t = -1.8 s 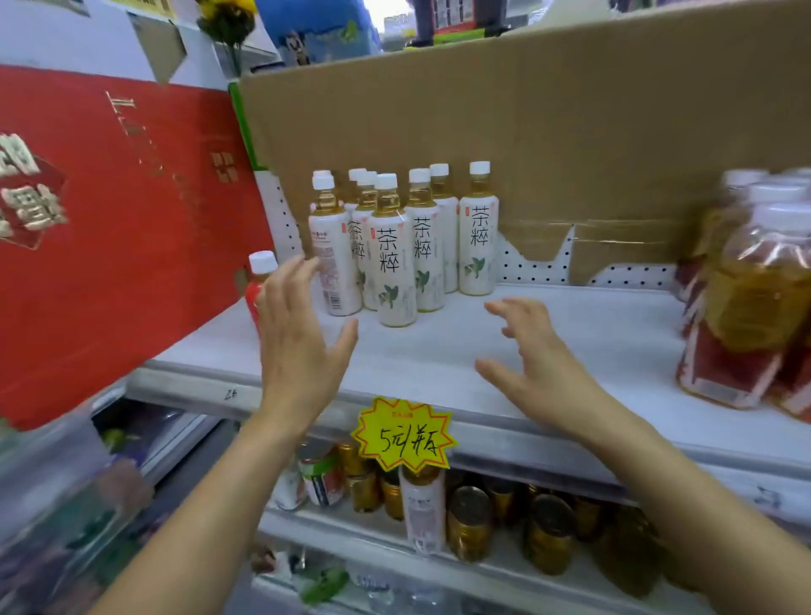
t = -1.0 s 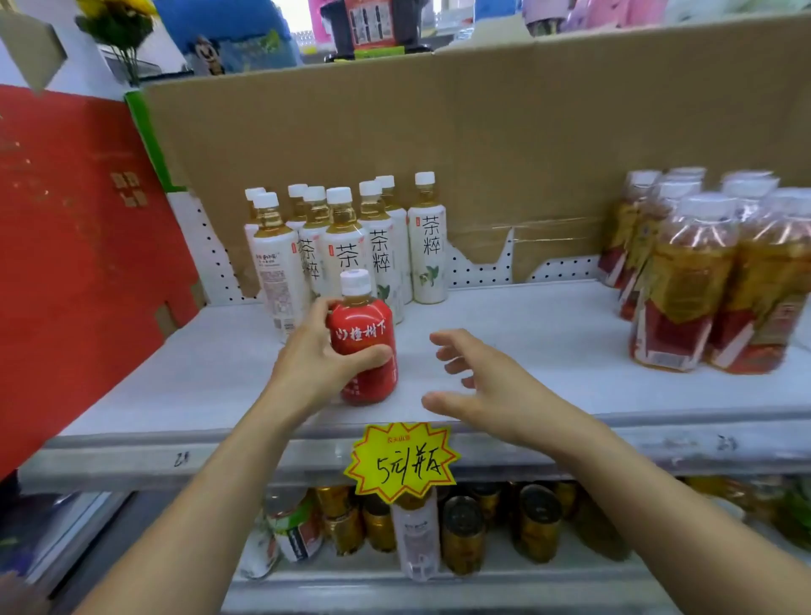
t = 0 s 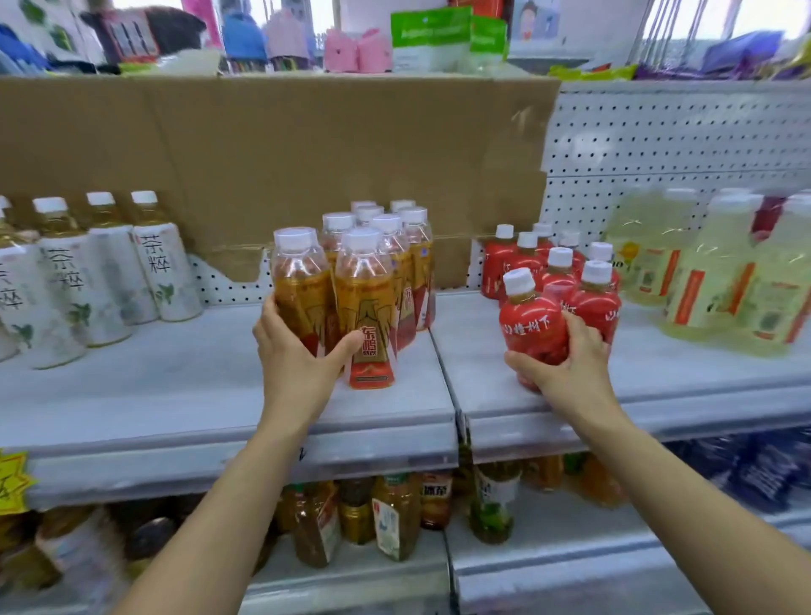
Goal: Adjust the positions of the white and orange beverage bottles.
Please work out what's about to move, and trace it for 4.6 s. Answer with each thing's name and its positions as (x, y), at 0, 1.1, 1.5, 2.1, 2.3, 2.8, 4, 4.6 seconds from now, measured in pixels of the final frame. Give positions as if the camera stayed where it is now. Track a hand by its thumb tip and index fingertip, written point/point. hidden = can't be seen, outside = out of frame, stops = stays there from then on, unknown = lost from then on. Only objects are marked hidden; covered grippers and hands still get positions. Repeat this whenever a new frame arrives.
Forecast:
small red bottle: (532, 330) (367, 344) hidden hidden hidden hidden hidden hidden
white tea bottle: (23, 298) (23, 298) (23, 298) (4, 295) outside outside outside (24, 287)
white tea bottle: (79, 279) (79, 279) (79, 279) (68, 270) (45, 271) (78, 282) (114, 285) (86, 280)
white tea bottle: (122, 264) (122, 264) (122, 264) (122, 264) (122, 264) (122, 264) (107, 262) (15, 226)
left hand: (363, 330)/(278, 286) (200, 374)/(192, 320) (17, 317)/outside (53, 310)/outside (30, 321)/outside (12, 323)/outside (57, 312)/(22, 265) (82, 332)/(64, 283)
right hand: (506, 354)/(551, 309) (183, 348)/(171, 320) (75, 335)/(95, 309) (71, 298)/(107, 275) (44, 237)/(78, 211) (62, 220)/(82, 225) (79, 205)/(91, 198) (93, 328)/(144, 288)

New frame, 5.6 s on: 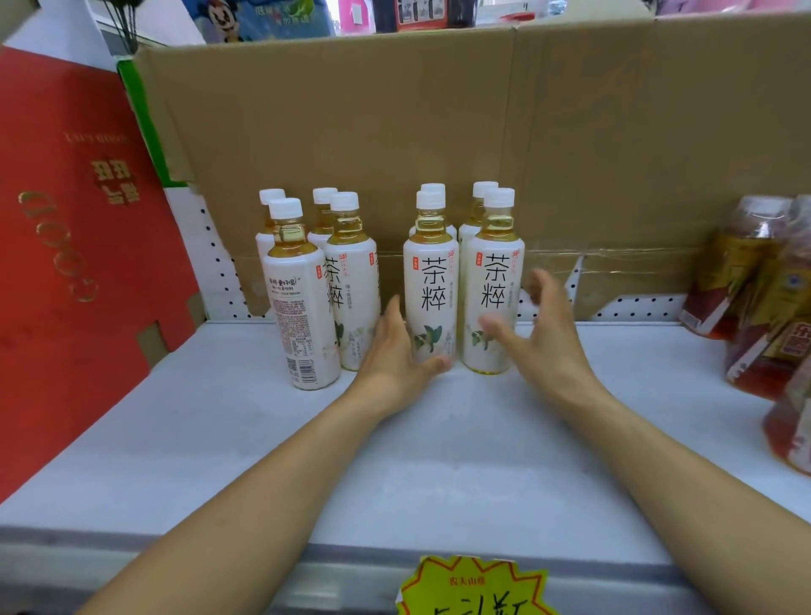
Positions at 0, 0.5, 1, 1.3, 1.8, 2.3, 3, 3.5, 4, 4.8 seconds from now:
white tea bottle: (431, 287) (419, 269) stops
white tea bottle: (302, 302) (297, 299) (284, 310) (329, 320) (432, 321) (444, 318) (448, 282) stops
white tea bottle: (352, 285) (352, 285) (362, 317) (460, 323) (502, 324) (511, 319) (515, 294) stops
white tea bottle: (270, 241) (270, 241) (270, 241) (270, 241) (270, 241) (270, 241) (284, 273) (274, 285) (314, 360) (438, 353)
white tea bottle: (322, 228) (322, 228) (322, 228) (322, 228) (322, 228) (322, 228) (333, 274) (322, 288) (421, 362) (535, 359)
left hand: (453, 354)/(404, 291) (346, 308)/(267, 271) (336, 343)/(286, 294) (368, 354)/(331, 303) (457, 376)/(427, 310) (475, 381)/(438, 312) (309, 290)/(273, 257) (301, 307)/(269, 267) (345, 391)/(320, 330) (474, 433)/(425, 362)
right hand: (481, 318)/(523, 272) (315, 201)/(358, 179) (335, 223)/(341, 225) (452, 212)/(444, 221) (470, 304)/(507, 253) (493, 329)/(523, 281) (310, 290)/(360, 259) (294, 306)/(340, 276) (391, 399)/(424, 339) (504, 442)/(536, 391)

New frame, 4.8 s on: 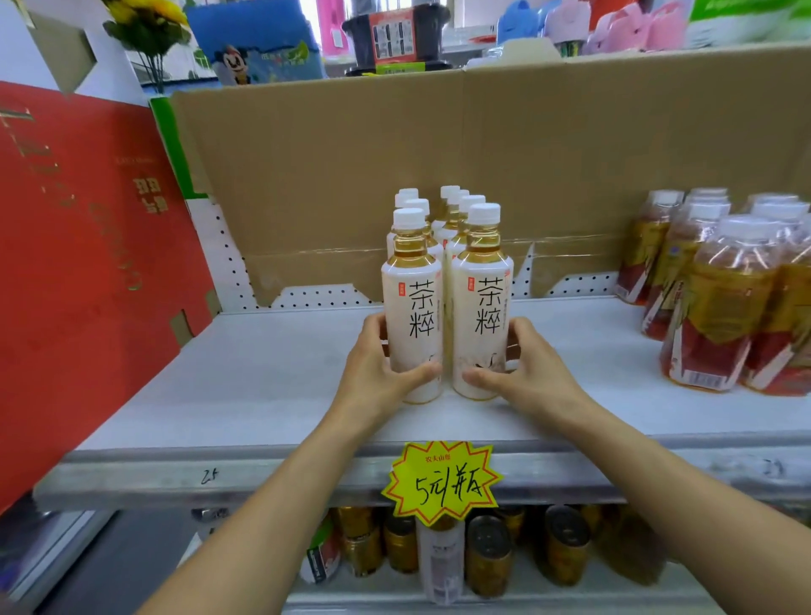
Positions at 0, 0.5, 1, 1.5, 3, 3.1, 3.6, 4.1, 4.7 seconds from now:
white tea bottle: (482, 308) (429, 315) stops
orange drink bottle: (720, 307) (720, 307) (720, 307) (710, 307) outside stops
orange drink bottle: (788, 317) (788, 317) (788, 317) outside outside stops
orange drink bottle: hidden hidden (758, 216) (758, 216) (758, 216) (758, 216) (775, 257) (783, 261) (737, 268)
orange drink bottle: hidden hidden hidden (765, 200) (611, 256) (613, 256) (617, 255) (616, 255) (679, 203)
left hand: (442, 365)/(404, 319) (459, 360)/(399, 302) (747, 359)/(677, 289) (758, 274)/(702, 205) (635, 211)/(611, 198) (636, 201)/(613, 195) (617, 212)/(635, 190) (635, 210)/(630, 188) (740, 228)/(722, 197)
right hand: (463, 371)/(487, 337) (534, 380)/(541, 332) outside (792, 263)/outside outside/(791, 152) (761, 182)/(719, 170) (745, 218)/(728, 219) (744, 221)/(710, 214) (778, 253)/(790, 250)

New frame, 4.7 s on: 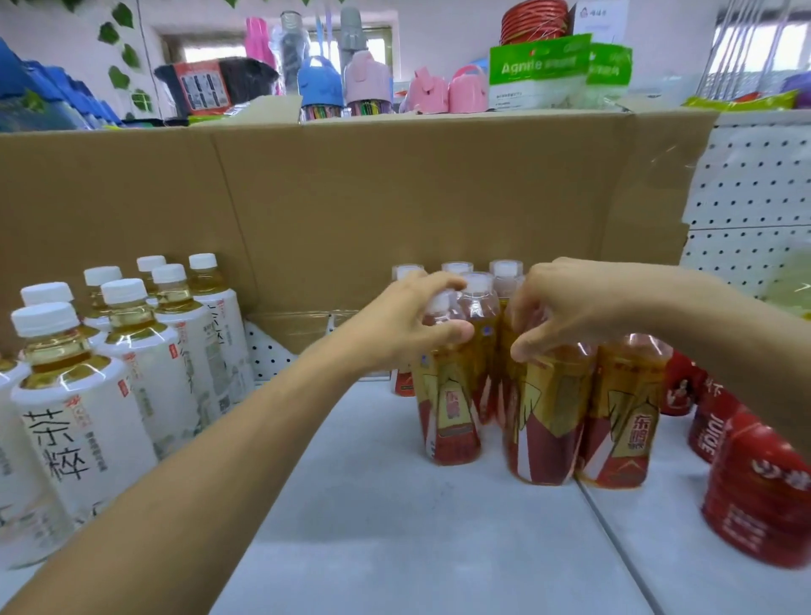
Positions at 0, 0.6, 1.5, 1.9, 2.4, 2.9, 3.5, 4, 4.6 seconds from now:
orange drink bottle: (549, 403) (549, 403) (549, 403) (549, 403) (549, 403) (602, 408) (495, 428) (413, 396) (411, 389)
orange drink bottle: (623, 406) (623, 406) (623, 406) (623, 406) (623, 406) (661, 405) (603, 415) (500, 389) (480, 387)
orange drink bottle: (449, 380) (396, 367) (399, 357) (403, 355) (408, 290) stops
orange drink bottle: (479, 340) (471, 353) (482, 353) (463, 352) (481, 348) stops
left hand: (473, 324)/(470, 282) (414, 312)/(414, 283) (418, 312)/(413, 268) (426, 308)/(416, 263) (426, 301)/(403, 250) (576, 324)/(565, 301) (472, 303)/(449, 306) (449, 448)/(408, 369) (451, 436)/(400, 363)
right hand: (504, 360)/(526, 354) (469, 320)/(446, 296) (465, 294)/(460, 280) (449, 293)/(448, 281) (479, 266)/(472, 236) (608, 320)/(607, 286) (549, 311)/(570, 320) (465, 429)/(494, 363) (535, 350)/(570, 317)

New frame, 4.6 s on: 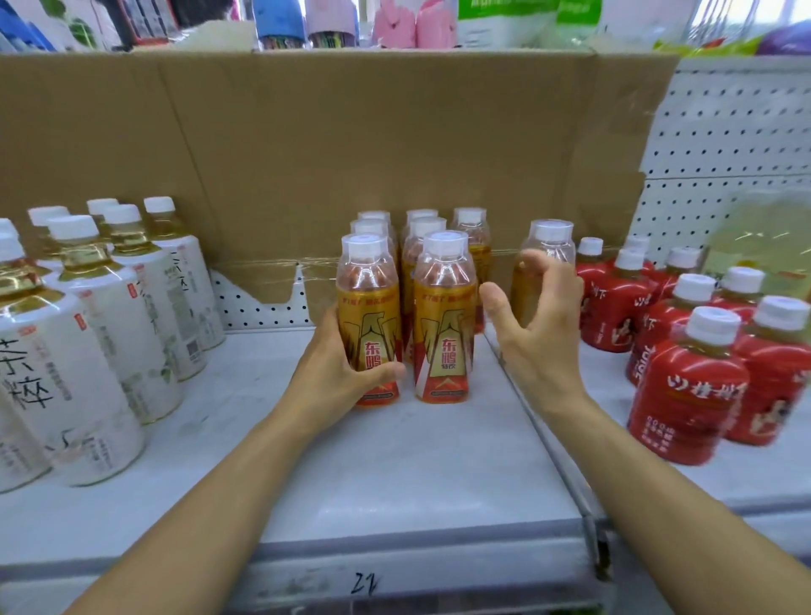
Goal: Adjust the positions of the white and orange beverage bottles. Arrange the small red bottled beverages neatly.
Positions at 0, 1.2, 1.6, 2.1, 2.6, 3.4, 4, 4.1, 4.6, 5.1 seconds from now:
orange drink bottle: (370, 323) (381, 331) (381, 331) (381, 331) (381, 331) (381, 331) (370, 322) (371, 324) (376, 321) (366, 258)
orange drink bottle: (445, 321) (445, 321) (445, 321) (445, 321) (445, 321) (445, 321) (437, 324) (439, 326) (439, 321) (435, 303)
orange drink bottle: (473, 254) (473, 254) (474, 273) (514, 279) (518, 269) (342, 365) (330, 360) (330, 360) (330, 360) (334, 354)
orange drink bottle: (542, 285) (558, 308) (570, 293) (597, 296) (617, 310) (551, 354) (550, 359) (550, 359) (550, 359) (536, 352)
left hand: (410, 369)/(363, 305) (499, 184)/(491, 156) (491, 232)/(477, 208) (532, 224)/(520, 211) (558, 185)/(531, 172) (346, 290)/(361, 262) (382, 262)/(372, 228) (381, 261)/(375, 228) (393, 235)/(377, 218) (372, 440)/(335, 365)
right hand: (487, 286)/(521, 256) (537, 272)/(552, 247) (545, 264)/(544, 239) (564, 255)/(574, 247) (574, 231)/(603, 236) (514, 280)/(535, 230) (424, 273)/(412, 231) (424, 271)/(410, 229) (434, 259)/(420, 209) (488, 416)/(528, 352)

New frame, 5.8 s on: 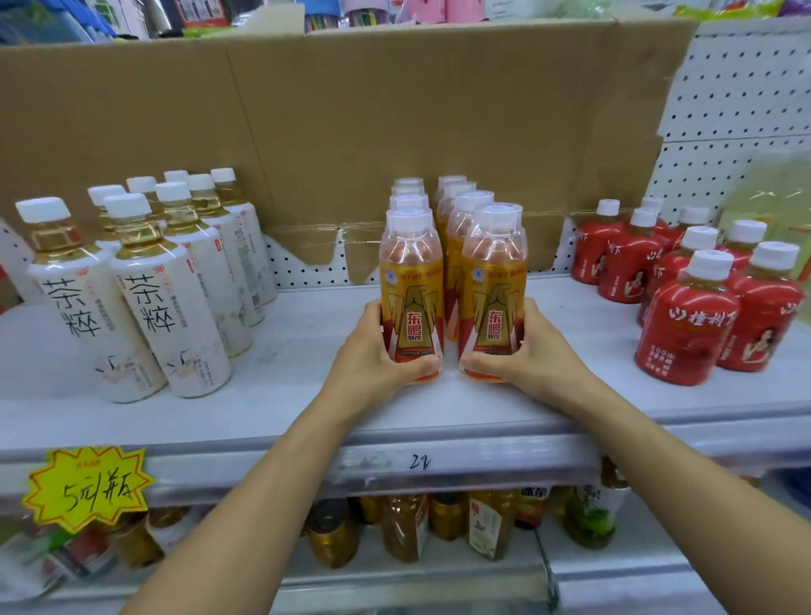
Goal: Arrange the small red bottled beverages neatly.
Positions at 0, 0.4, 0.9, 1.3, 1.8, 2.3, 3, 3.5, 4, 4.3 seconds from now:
small red bottle: (688, 323) (688, 323) (688, 323) (672, 303) (580, 269) stops
small red bottle: (758, 311) (758, 311) (758, 311) (798, 308) (799, 301) stops
small red bottle: (675, 266) (675, 266) (675, 266) (675, 266) (675, 266) (675, 266) (675, 266) (674, 288) (657, 287) (665, 287)
small red bottle: (739, 247) (739, 247) (739, 247) (739, 247) (739, 247) (739, 247) (739, 247) (750, 272) (739, 278) (745, 278)
small red bottle: (631, 259) (631, 259) (631, 259) (631, 259) (631, 259) (632, 248) (621, 259) (671, 217) (671, 217) hidden
small red bottle: (688, 226) (688, 226) (688, 226) (688, 226) (688, 226) (698, 239) (706, 235) (754, 228) stops
left hand: (444, 360)/(407, 304) (433, 352)/(371, 294) (747, 323)/(702, 238) (691, 299)/(679, 235) (589, 265)/(566, 219) (660, 230)/(642, 227) (637, 214)/(622, 199) (683, 246)/(703, 232) (679, 245)/(683, 228) (703, 242)/(684, 225)
right hand: (460, 359)/(488, 308) (477, 370)/(497, 316) (743, 266)/(735, 248) (766, 270)/(758, 253) (749, 216)/(746, 211) (667, 218)/(658, 226) (677, 204)/(663, 214) (738, 242)/(726, 230) (722, 244)/(719, 235) (723, 242)/(728, 235)

